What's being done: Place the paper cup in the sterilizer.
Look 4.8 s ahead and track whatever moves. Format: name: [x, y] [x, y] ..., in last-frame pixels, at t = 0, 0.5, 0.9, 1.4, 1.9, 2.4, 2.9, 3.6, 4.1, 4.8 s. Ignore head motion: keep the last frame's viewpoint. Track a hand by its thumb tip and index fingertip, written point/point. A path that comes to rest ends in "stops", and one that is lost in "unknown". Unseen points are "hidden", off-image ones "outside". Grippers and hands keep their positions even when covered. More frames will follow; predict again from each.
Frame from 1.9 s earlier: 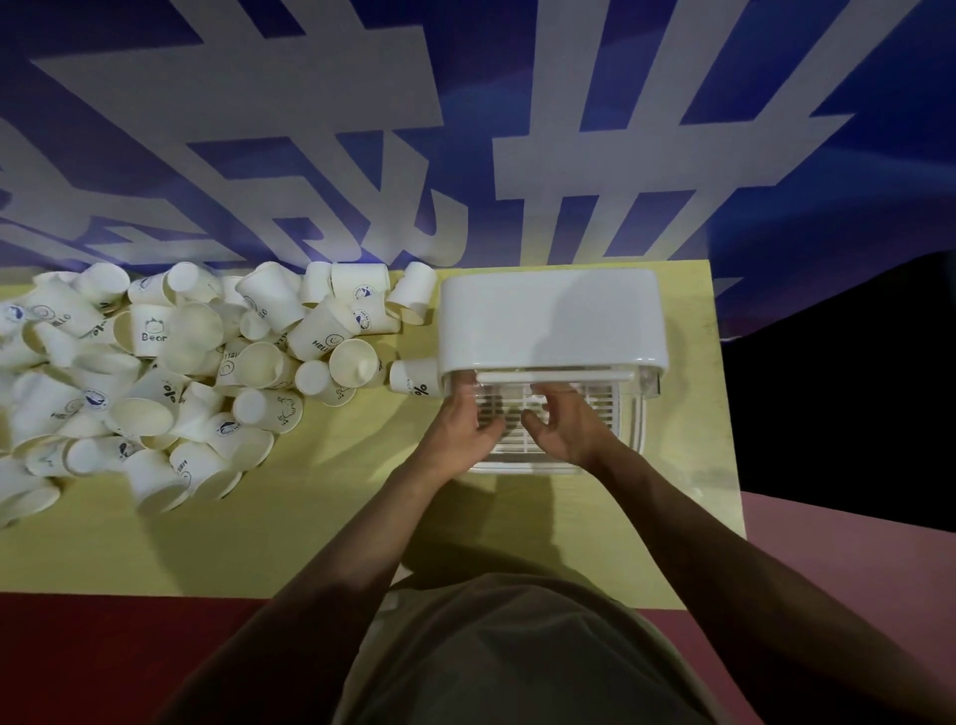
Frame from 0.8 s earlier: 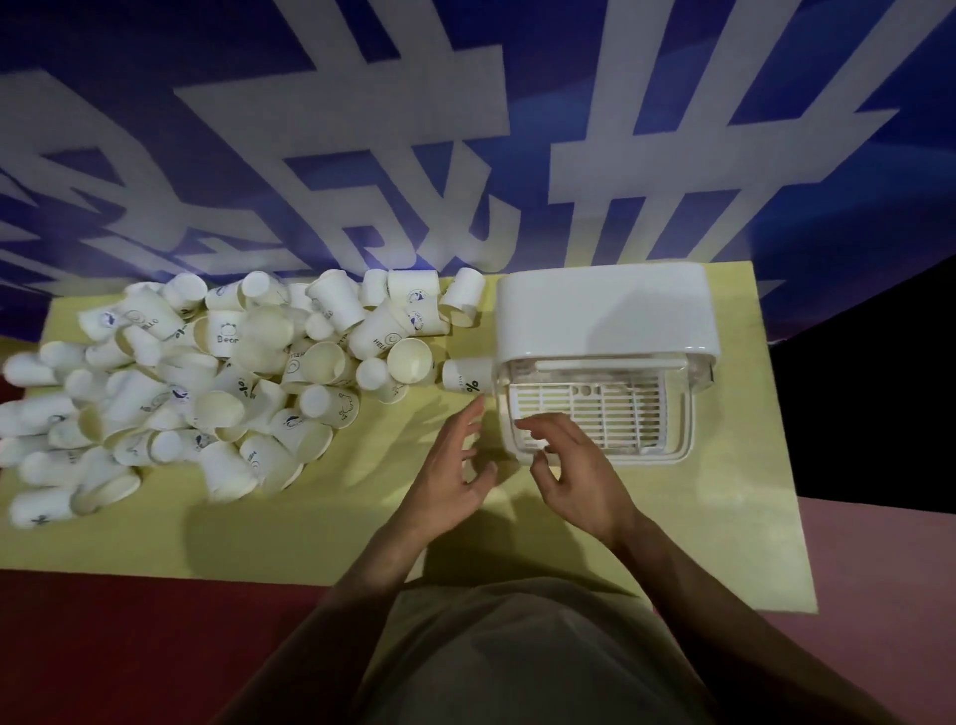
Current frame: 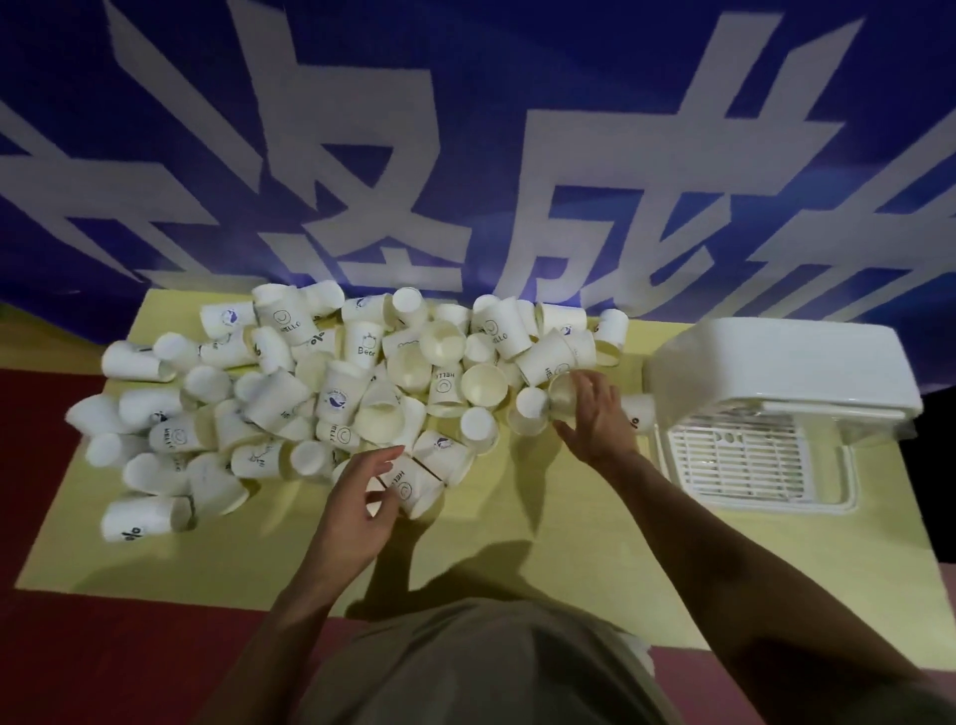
white paper cup with percent sign: [565, 395] [558, 438] [570, 451] [581, 452] [761, 471] [736, 466] [767, 475] hidden hidden hidden
white paper cup with percent sign: [379, 416] [379, 416] [398, 416] [396, 419] [611, 477] [737, 495] [767, 476] [725, 468] stops
left hand: [391, 492]/[399, 452] [396, 464]/[382, 418] [405, 446]/[391, 406] [413, 442]/[398, 408] [624, 501]/[609, 442] [757, 525]/[729, 458] [797, 505]/[757, 441] [756, 497]/[727, 438] [639, 523]/[616, 478] [531, 441]/[530, 394]
right hand: [558, 441]/[578, 391] [550, 465]/[568, 417] [562, 472]/[576, 422] [573, 481]/[592, 430] [744, 498]/[782, 446] [727, 501]/[737, 444] [787, 505]/[779, 442] [834, 510]/[836, 453] [729, 520]/[718, 459] [601, 422]/[615, 380]

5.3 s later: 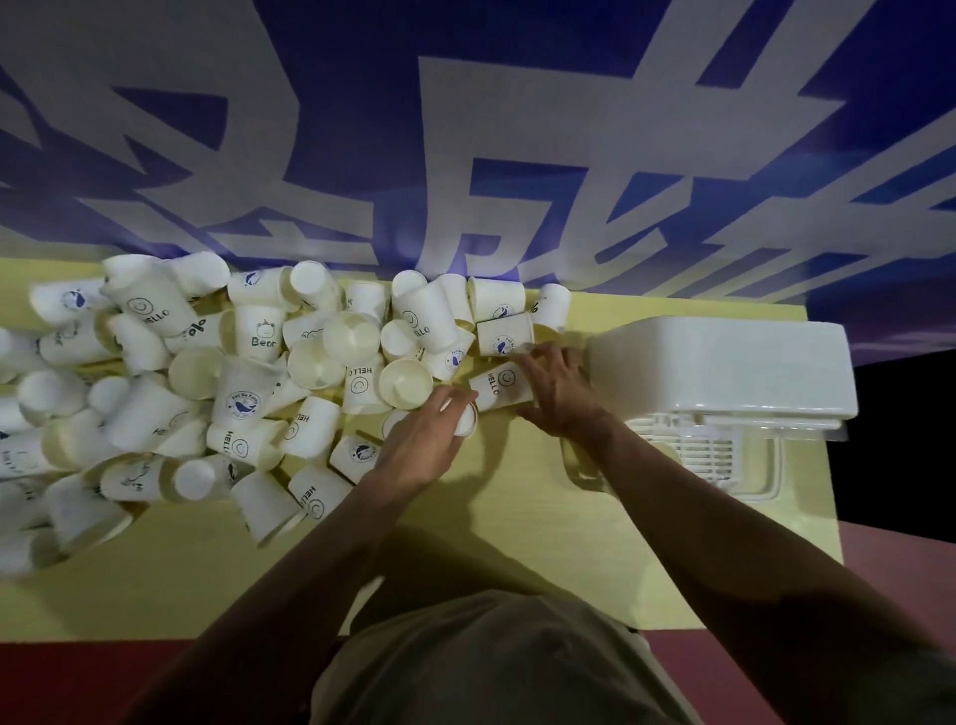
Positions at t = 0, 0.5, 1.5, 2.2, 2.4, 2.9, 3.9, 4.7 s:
white paper cup with deer drawing: [460, 417] [478, 411] [523, 489] [662, 503] [692, 501] [689, 486] [650, 474] hidden
white paper cup with HELLO smiley: [500, 386] [503, 385] [566, 424] [765, 512] [784, 513] [775, 491] [713, 479] [659, 469]
left hand: [457, 438]/[471, 393] [472, 430]/[458, 379] [554, 522]/[525, 445] [684, 539]/[657, 470] [715, 535]/[685, 469] [693, 508]/[704, 453] [666, 503]/[649, 442] [584, 555]/[579, 513]
right hand: [513, 417]/[518, 362] [519, 423]/[527, 375] [562, 471]/[608, 407] [779, 546]/[819, 489] [802, 551]/[835, 489] [788, 527]/[823, 470] [725, 509]/[739, 444] [655, 511]/[671, 452]

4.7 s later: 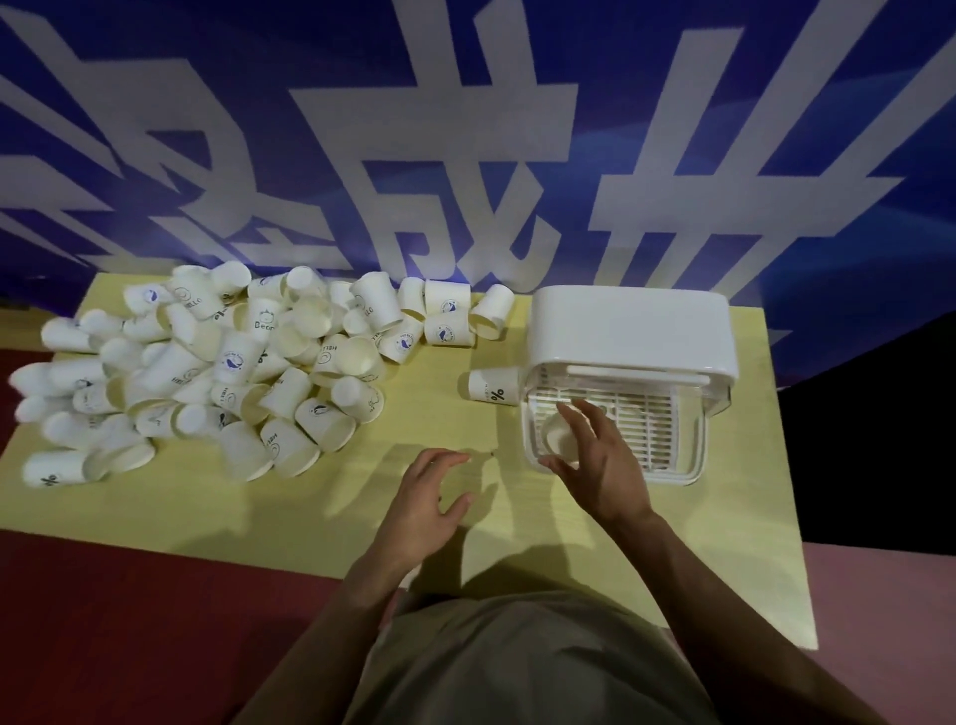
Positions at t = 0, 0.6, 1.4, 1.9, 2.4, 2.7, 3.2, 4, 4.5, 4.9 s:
white paper cup with blue logo: [326, 423] [326, 423] [319, 422] [340, 429] [343, 424] [359, 435] [404, 454] [568, 431] [577, 433] [570, 435]
white paper cup with small print: [356, 398] [356, 398] [349, 398] [381, 419] [407, 433] [409, 419] [459, 435] [663, 461] [675, 451] [663, 450]
left hand: [469, 496]/[468, 457] [317, 455]/[307, 414] [313, 437]/[316, 415] [331, 447]/[339, 415] [335, 434]/[348, 402] [351, 460]/[361, 403] [407, 483]/[405, 429] [583, 461]/[567, 400] [585, 460]/[578, 404] [586, 455]/[559, 399]
right hand: [544, 465]/[564, 412] [375, 434]/[383, 385] [343, 421]/[329, 374] [357, 432]/[383, 402] [383, 439]/[410, 429] [372, 425]/[405, 433] [428, 445]/[469, 401] [666, 486]/[700, 435] [676, 472]/[706, 422] [663, 468]/[690, 420]

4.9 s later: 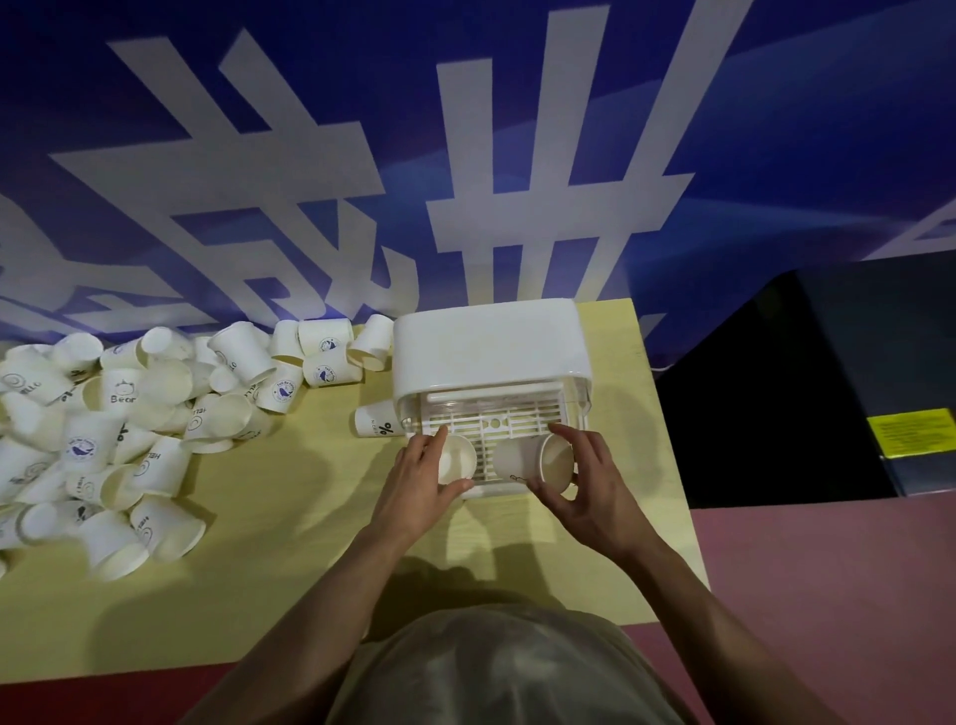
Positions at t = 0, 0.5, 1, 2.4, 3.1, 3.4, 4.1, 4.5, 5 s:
white paper cup with blue logo: [454, 459] [434, 466] hidden hidden hidden hidden hidden hidden hidden
white paper cup with small print: [535, 460] [471, 455] [444, 460] [444, 460] [444, 460] [444, 460] [444, 460] [444, 460] hidden
white paper cup with HELLO smiley: [167, 528] [167, 528] [167, 528] [188, 527] [213, 519] [216, 522] [218, 517] [235, 511] [357, 473]
white paper cup with deer drawing: [232, 416] [232, 416] [232, 416] [232, 416] [235, 417] [224, 450] [240, 477] [278, 491] [419, 481]
left hand: [470, 477]/[441, 424] [457, 495]/[424, 437] [401, 519]/[380, 474] [145, 558]/[151, 514] [148, 538]/[179, 501] [142, 528]/[173, 503] [154, 548]/[161, 499] [181, 543]/[176, 480] [330, 509]/[317, 441]
right hand: [531, 481]/[553, 427] [469, 478]/[484, 417] [431, 488]/[434, 430] [216, 492]/[218, 452] [214, 479]/[223, 447] [213, 491]/[219, 464] [220, 503]/[234, 499] [250, 510]/[272, 499] [403, 507]/[432, 456]

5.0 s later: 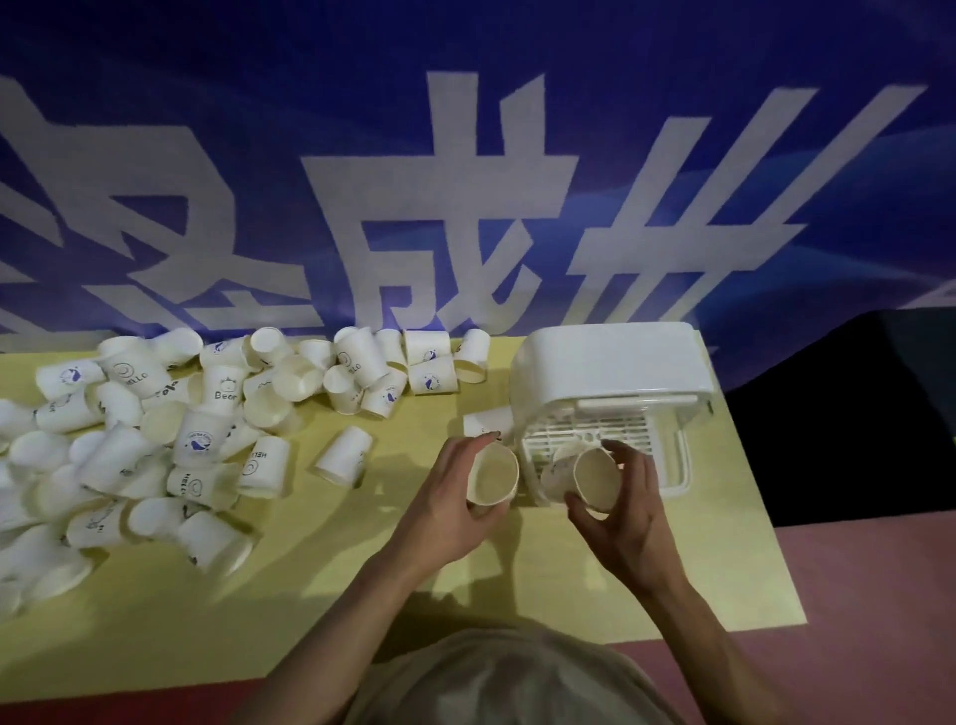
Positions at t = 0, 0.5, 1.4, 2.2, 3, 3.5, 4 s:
white paper cup with HELLO smiley: [491, 474] [625, 462] [603, 461] hidden hidden hidden hidden
white paper cup with deer drawing: [583, 478] [672, 467] [644, 455] [573, 464] stops
left hand: [507, 500]/[493, 436] [604, 487]/[592, 432] [602, 490]/[563, 430] [532, 524]/[519, 479] [235, 517]/[216, 475] [181, 457]/[151, 414] [220, 453]/[190, 403]
right hand: [573, 501]/[603, 453] [678, 489]/[688, 436] [649, 476]/[650, 424] [569, 493]/[561, 440] [330, 502]/[327, 443] [265, 443]/[268, 381] [274, 413]/[273, 354]

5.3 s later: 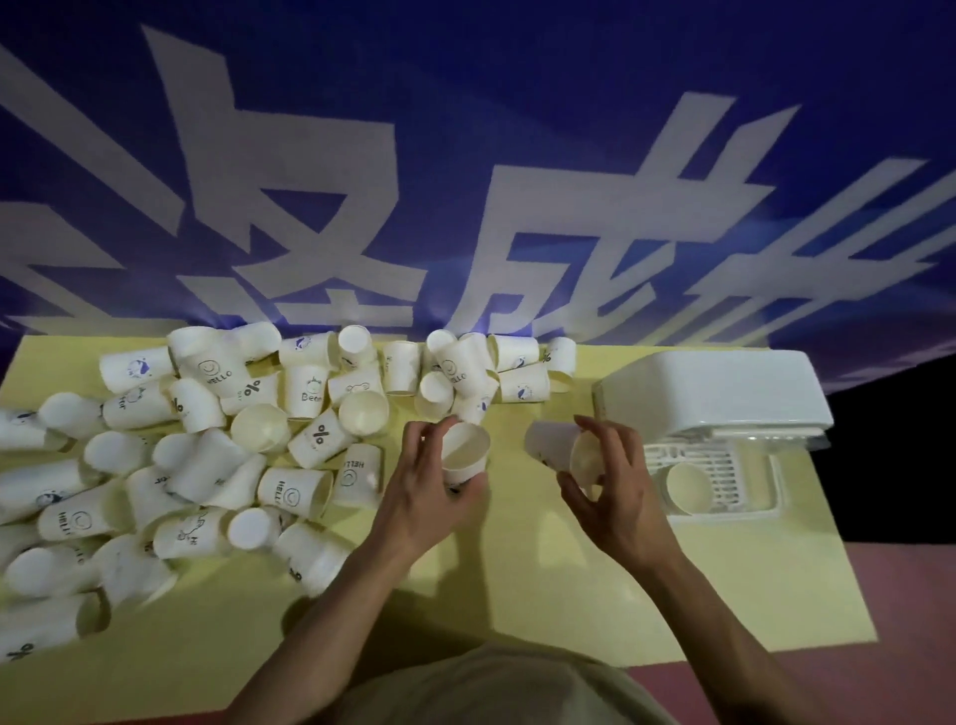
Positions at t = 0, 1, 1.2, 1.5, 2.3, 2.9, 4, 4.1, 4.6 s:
white paper cup with blue logo: [463, 453] [728, 492] [723, 493] [698, 494] [690, 493] hidden hidden hidden hidden
white paper cup: [563, 450] [795, 498] [790, 504] [796, 497] [763, 491] [696, 490] [696, 490] [696, 490] hidden
left hand: [482, 478]/[453, 418] [737, 516]/[728, 458] [727, 516]/[720, 461] [716, 517]/[688, 463] [695, 525]/[666, 470] [662, 547]/[634, 501] [262, 608]/[219, 577] [209, 604]/[166, 572] [162, 587]/[124, 551]
right hand: [563, 476]/[582, 420] [815, 514]/[822, 474] [807, 520]/[815, 479] [817, 513]/[821, 470] [777, 508]/[774, 458] [693, 517]/[682, 468] [409, 551]/[398, 501] [377, 546]/[369, 497] [291, 520]/[302, 462]

